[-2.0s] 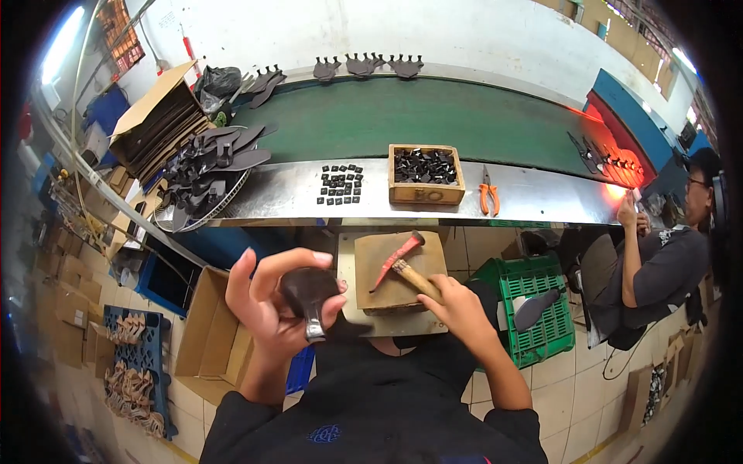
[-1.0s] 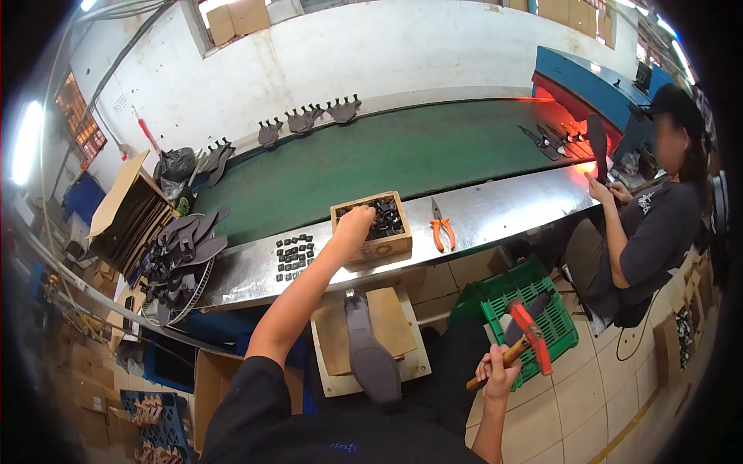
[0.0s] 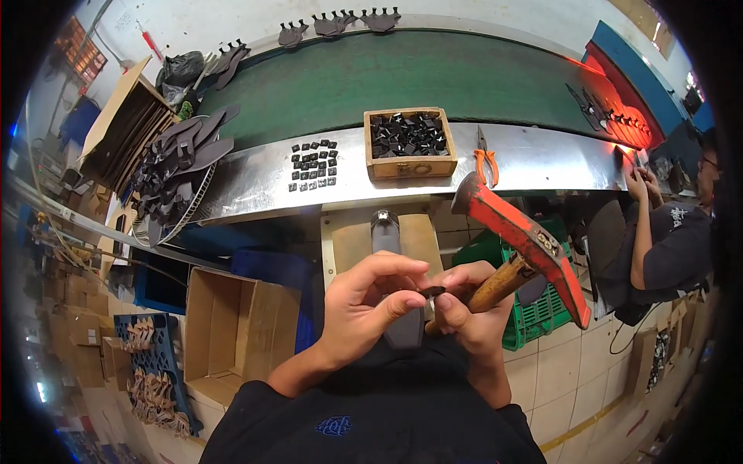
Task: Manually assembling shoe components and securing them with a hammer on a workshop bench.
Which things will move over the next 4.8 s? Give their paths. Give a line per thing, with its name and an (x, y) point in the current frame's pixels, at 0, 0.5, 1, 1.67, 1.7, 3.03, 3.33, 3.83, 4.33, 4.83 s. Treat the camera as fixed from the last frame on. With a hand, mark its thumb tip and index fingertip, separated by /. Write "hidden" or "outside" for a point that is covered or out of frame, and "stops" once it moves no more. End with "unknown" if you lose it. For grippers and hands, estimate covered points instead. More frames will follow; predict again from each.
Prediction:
red-headed hammer with wooden handle: (517, 269) (496, 267) (432, 205) (399, 230) (399, 230) (411, 260) (451, 229) (413, 269) stops
dark high-heel shoe sole: (392, 276) (392, 276) (395, 285) (404, 300) (404, 300) (405, 299) (403, 307) (406, 400) (417, 423) (409, 430)
small black heel tip: (432, 292) (427, 292) (395, 222) hidden hidden (388, 238) (392, 266) (411, 339) (434, 369) (435, 374)
left hand: (422, 298)/(424, 271) (419, 300)/(420, 288) (393, 232)/(385, 211) (389, 248)/(381, 234) (389, 247)/(381, 233) (393, 269)/(363, 209) (387, 286)/(388, 278) (408, 360)/(420, 377) (423, 386)/(436, 400) (429, 392)/(438, 413)
right hand: (437, 302)/(446, 279) (432, 303)/(435, 282) (406, 233)/(409, 217) (400, 246)/(398, 231) (400, 245)/(398, 231) (425, 295)/(428, 265) (442, 257)/(444, 229) (429, 332)/(391, 329) (462, 351)/(415, 375) (458, 389)/(419, 371)

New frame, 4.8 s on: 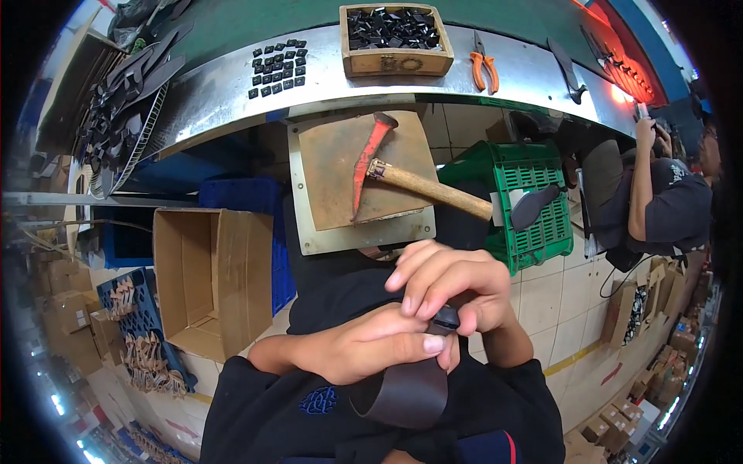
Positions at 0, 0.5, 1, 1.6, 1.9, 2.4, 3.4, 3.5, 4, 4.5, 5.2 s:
dark high-heel shoe sole: (411, 386) (388, 413) (383, 412) (397, 393) (394, 387) (414, 377) (437, 358) (444, 358) (495, 361) (501, 378) (480, 375)
small black heel tip: (446, 317) (461, 378) (451, 364) (450, 338) (440, 328) (443, 312) (446, 289) (453, 289) (510, 297) (509, 318) (488, 315)
left hand: (438, 342)/(448, 367) (437, 401)/(432, 420) (431, 386)/(434, 403) (438, 359)/(440, 381) (433, 350)/(435, 377) (439, 336)/(444, 354) (443, 316)/(449, 334) (448, 315)/(452, 328) (502, 316)/(495, 340) (496, 342)/(490, 359) (477, 340)/(476, 360)
right hand: (484, 341)/(424, 314) (457, 386)/(444, 353) (457, 390)/(430, 351) (450, 354)/(426, 331) (462, 343)/(418, 323) (479, 307)/(416, 315) (465, 287)/(422, 269) (464, 301)/(431, 275) (542, 294)/(484, 287) (556, 311)/(494, 322) (527, 312)/(470, 308)

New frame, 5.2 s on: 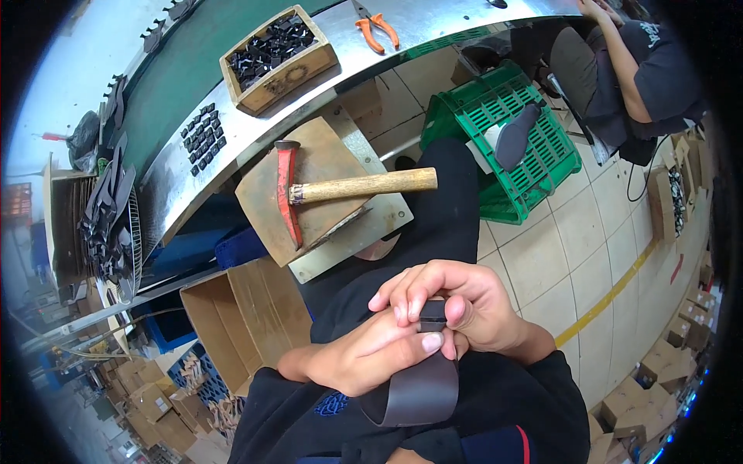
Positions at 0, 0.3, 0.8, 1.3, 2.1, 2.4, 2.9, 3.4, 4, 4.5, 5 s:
red-headed hammer with wooden handle: (332, 188) (332, 188) (332, 188) (332, 188) (332, 188) (332, 188) (325, 190) (540, 134) (508, 144) (422, 69) (345, 144)
dark high-heel shoe sole: (418, 389) (414, 388) (399, 410) (411, 286) (519, 155) (519, 155) (519, 155) hidden hidden hidden hidden
dark high-heel shoe sole: (497, 3) (497, 3) (497, 3) (497, 3) outside outside (139, 325) (310, 218) (305, 199) stops
small black heel tip: (433, 311) (432, 311) (449, 338) (365, 245) hidden hidden hidden hidden hidden hidden hidden
small black heel tip: hidden hidden hidden hidden hidden hidden hidden hidden hidden (285, 86) (283, 179)
left hand: (433, 340)/(450, 357) (431, 342)/(449, 356) (438, 363)/(453, 384) (394, 255)/(406, 237) (304, 231)/(280, 181) (268, 176)/(211, 141) (202, 283)/(98, 260) (274, 115)/(261, 108) (289, 40)/(287, 38) (257, 83)/(273, 89) (266, 198)/(276, 186)
right hand: (462, 306)/(405, 310) (461, 307)/(405, 310) (454, 358)/(423, 325) (452, 301)/(404, 258) (474, 1)/outside outside (355, 219)/(346, 159) (510, 144)/(513, 169) (480, 148)/(477, 165) (363, 107)/(358, 75) (294, 191)/(287, 158)

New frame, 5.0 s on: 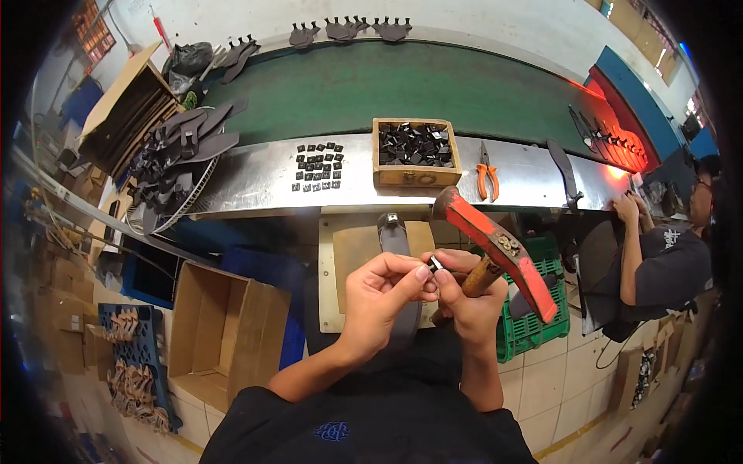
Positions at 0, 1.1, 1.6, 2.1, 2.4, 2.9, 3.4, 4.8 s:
red-headed hammer with wooden handle: (486, 269) (476, 272) (480, 286) (455, 226) (416, 229) (409, 245) (450, 263) (450, 265)
dark high-heel shoe sole: (396, 261) (396, 261) (396, 261) (396, 288) (401, 309) stops
small black heel tip: (434, 264) (420, 285) (423, 296) (419, 235) (399, 234) (398, 240) stops
left hand: (419, 270)/(424, 265) (410, 302)/(406, 295) (406, 309)/(407, 308) (403, 228)/(392, 216) (398, 253)/(394, 236) (397, 253)/(394, 236) (395, 256)/(396, 241) (398, 265)/(396, 241)
right hand: (438, 276)/(441, 253) (431, 296)/(431, 277) (432, 309)/(432, 291) (427, 246)/(429, 227) (409, 246)/(403, 228) (414, 255)/(407, 238) (443, 293)/(445, 258) (447, 289)/(447, 255)

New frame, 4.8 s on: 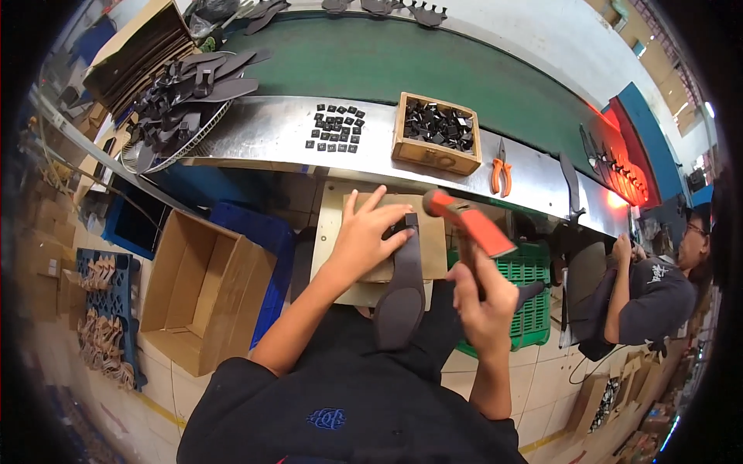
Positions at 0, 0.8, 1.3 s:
red-headed hammer with wooden handle: (468, 246) (412, 256) (412, 256)
dark high-heel shoe sole: (403, 290) (388, 400) (382, 414)
small black heel tip: (411, 219) (440, 362) (444, 381)
left hand: (408, 240)/(409, 215) (423, 384)/(430, 379) (424, 402)/(418, 393)
right hand: (462, 268)/(468, 235) (439, 372)/(427, 347) (448, 401)/(430, 363)

